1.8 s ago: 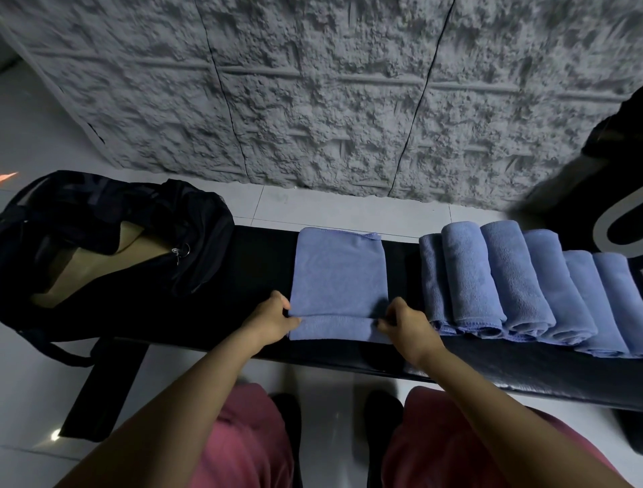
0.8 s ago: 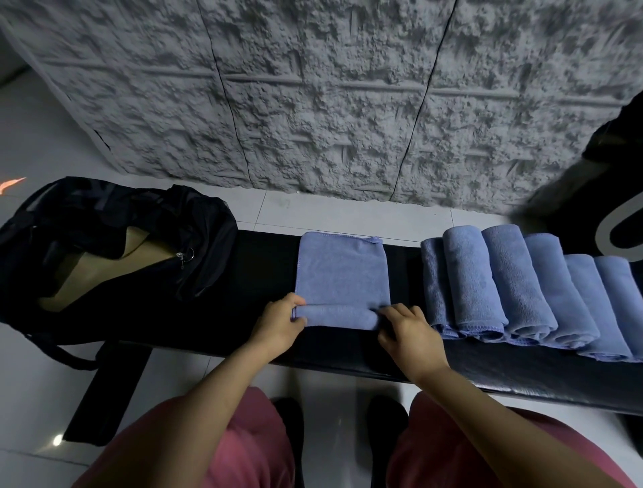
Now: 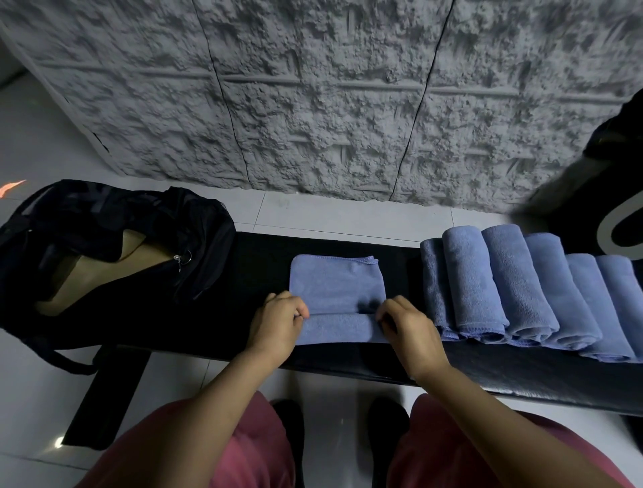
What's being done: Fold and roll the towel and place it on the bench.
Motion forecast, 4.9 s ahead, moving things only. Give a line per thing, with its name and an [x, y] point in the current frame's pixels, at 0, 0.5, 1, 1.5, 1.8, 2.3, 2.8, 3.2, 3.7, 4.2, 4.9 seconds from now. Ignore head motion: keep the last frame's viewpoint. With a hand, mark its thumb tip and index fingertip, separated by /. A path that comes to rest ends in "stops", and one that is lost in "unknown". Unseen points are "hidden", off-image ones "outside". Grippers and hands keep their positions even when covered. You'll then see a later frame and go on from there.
blue towel: [339, 301] [337, 299] [336, 311] [338, 310] [338, 311] [335, 306] [344, 300] [356, 282] [365, 305] [620, 268] [608, 298]
left hand: [296, 311]/[306, 314] [299, 326]/[313, 303] [291, 304]/[282, 304] [332, 323]/[330, 292] [329, 321]/[331, 294] [323, 315]/[329, 292] [345, 312]/[340, 306] [320, 301]/[337, 295] [320, 269]/[330, 274] [582, 220]/[571, 204] [559, 252]/[578, 230]
right hand: [385, 319]/[382, 320] [386, 344]/[378, 320] [379, 313]/[388, 307] [371, 309]/[385, 323] [381, 303]/[380, 302] [347, 314]/[354, 295] [336, 313]/[346, 316] [425, 249]/[388, 264] [426, 294]/[402, 296] outside [595, 336]/[625, 315]

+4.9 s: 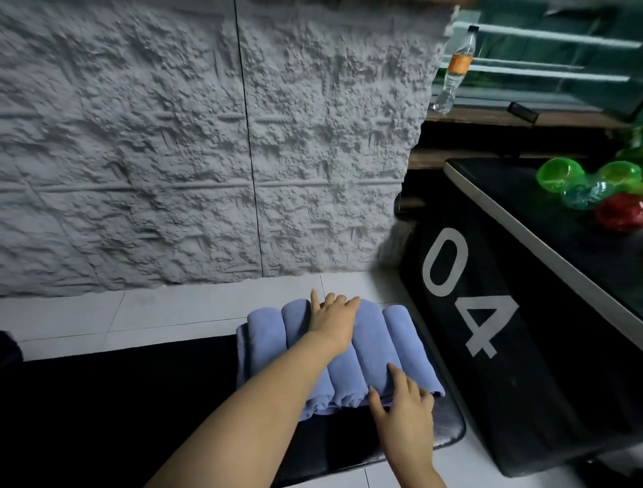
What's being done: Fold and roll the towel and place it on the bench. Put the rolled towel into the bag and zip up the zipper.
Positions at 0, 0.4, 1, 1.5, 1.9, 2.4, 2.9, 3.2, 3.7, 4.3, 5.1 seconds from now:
black duffel bag with yellow lining: [8, 352] [8, 352] outside outside [32, 408] [191, 387] [192, 401] [192, 409] [199, 404] [178, 415] [192, 417]
left hand: [341, 315]/[354, 293] [217, 326]/[231, 322] outside outside outside outside outside outside outside outside outside/[11, 335]
right hand: [370, 388]/[390, 361] [267, 381]/[268, 356] outside outside unknown

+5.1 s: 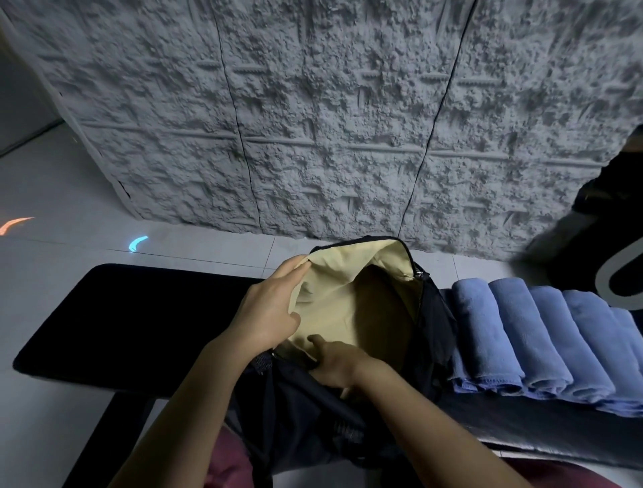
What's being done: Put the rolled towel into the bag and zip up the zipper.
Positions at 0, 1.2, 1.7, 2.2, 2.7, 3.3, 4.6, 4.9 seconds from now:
rolled blue towel: [485, 334] [469, 310] [475, 309] [305, 348] [281, 341] [304, 351] stops
rolled blue towel: [528, 335] [528, 335] [528, 335] [528, 335] [528, 335] [528, 335] [504, 316] [510, 305]
left hand: [292, 312]/[310, 256] [287, 304]/[308, 249] [284, 304]/[307, 249] [280, 300]/[300, 246] [282, 296]/[301, 244] stops
right hand: [295, 376]/[305, 335] [459, 332]/[488, 319] [447, 294]/[453, 259] [289, 347]/[296, 307] [282, 329]/[286, 305] [440, 293]/[430, 277] [481, 326]/[521, 314] [510, 304]/[528, 269]

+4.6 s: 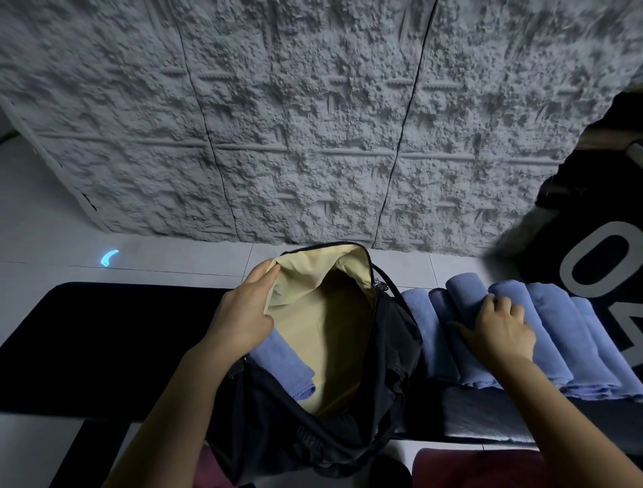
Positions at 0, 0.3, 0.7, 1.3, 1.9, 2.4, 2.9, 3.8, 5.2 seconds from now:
black duffel bag with yellow lining: [316, 362] [313, 362] [303, 370] [310, 360] [315, 357] [315, 366] [311, 361] [307, 361] [317, 360]
rolled blue towel: [474, 312] [478, 302] [362, 333] [284, 322] [298, 331] [316, 337] stops
rolled blue towel: [430, 334] [430, 334] [430, 334] [430, 334] [430, 334] [430, 334] [423, 331] [314, 301] [345, 311]
left hand: [260, 309]/[277, 257] [258, 308]/[274, 255] [258, 306]/[273, 251] [256, 302]/[272, 247] [261, 301]/[277, 248] [263, 305]/[279, 251] [263, 306]/[282, 253] [261, 303]/[278, 248] [294, 311]/[312, 292]
right hand: [454, 323]/[490, 310] [479, 300]/[494, 265] [358, 318]/[354, 288] [288, 338]/[297, 312] [252, 354]/[265, 314] [423, 298]/[417, 283] [407, 334]/[429, 329] [316, 327]/[326, 300] [348, 318]/[358, 285]

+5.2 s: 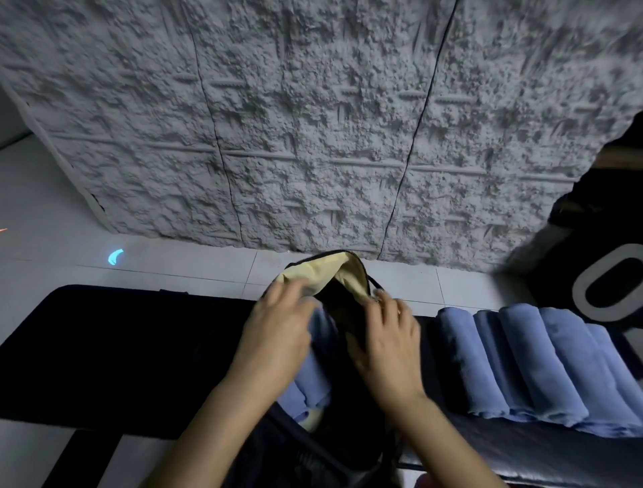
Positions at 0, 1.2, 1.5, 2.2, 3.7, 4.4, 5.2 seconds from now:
black duffel bag with yellow lining: [316, 382] [344, 378] [346, 380] [330, 381] [330, 381] [331, 370] [333, 373]
rolled blue towel: [471, 362] [468, 339] [450, 343] [457, 363] [383, 327] [363, 312] [348, 308]
left hand: [295, 329]/[314, 309] [332, 268]/[379, 243] [366, 295]/[375, 291] [377, 302]/[418, 321] [370, 318]/[373, 322] [368, 317]/[355, 313] [279, 293]/[322, 254]
right hand: [350, 337]/[362, 303] [457, 339]/[473, 327] [450, 357]/[454, 321] [452, 363]/[414, 334] [400, 363]/[414, 314] [412, 372]/[407, 343] [366, 329]/[357, 298]

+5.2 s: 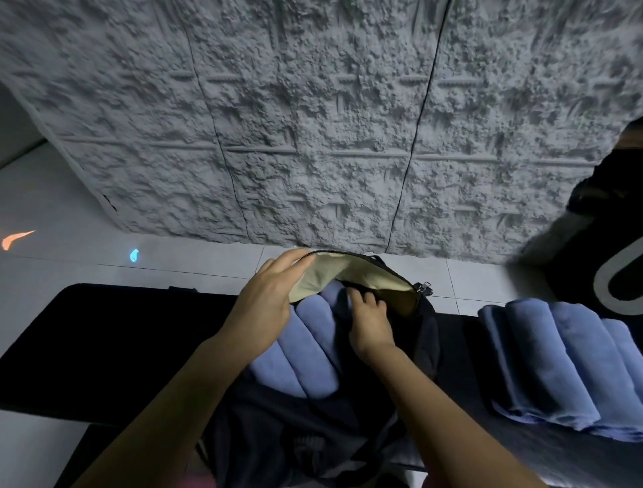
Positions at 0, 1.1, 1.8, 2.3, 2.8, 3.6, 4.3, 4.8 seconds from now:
black duffel bag with yellow lining: [321, 372] [364, 381] [337, 390] [337, 390] [352, 383] [348, 380] [367, 382] [383, 389]
blue towel: [598, 364] [598, 364] [598, 364] [598, 364] [598, 364] [598, 364] [590, 350] [591, 341]
rolled blue towel: [344, 304] [389, 309] stops
rolled blue towel: [550, 360] [541, 339] [452, 349] [412, 387] [380, 354] [320, 341] [342, 356] [342, 356]
left hand: [268, 291]/[311, 250] [288, 309]/[323, 294] [423, 379]/[412, 337] [376, 412]/[412, 356] [301, 360]/[310, 319] [286, 342]/[286, 268] [301, 353]/[307, 309] [358, 351]/[358, 324]
right hand: [363, 325]/[354, 294] [536, 339]/[557, 339] [444, 325]/[453, 324] [445, 344]/[490, 295] [366, 357]/[356, 329] [294, 354]/[294, 311] [592, 357]/[605, 340] [565, 348]/[576, 333]

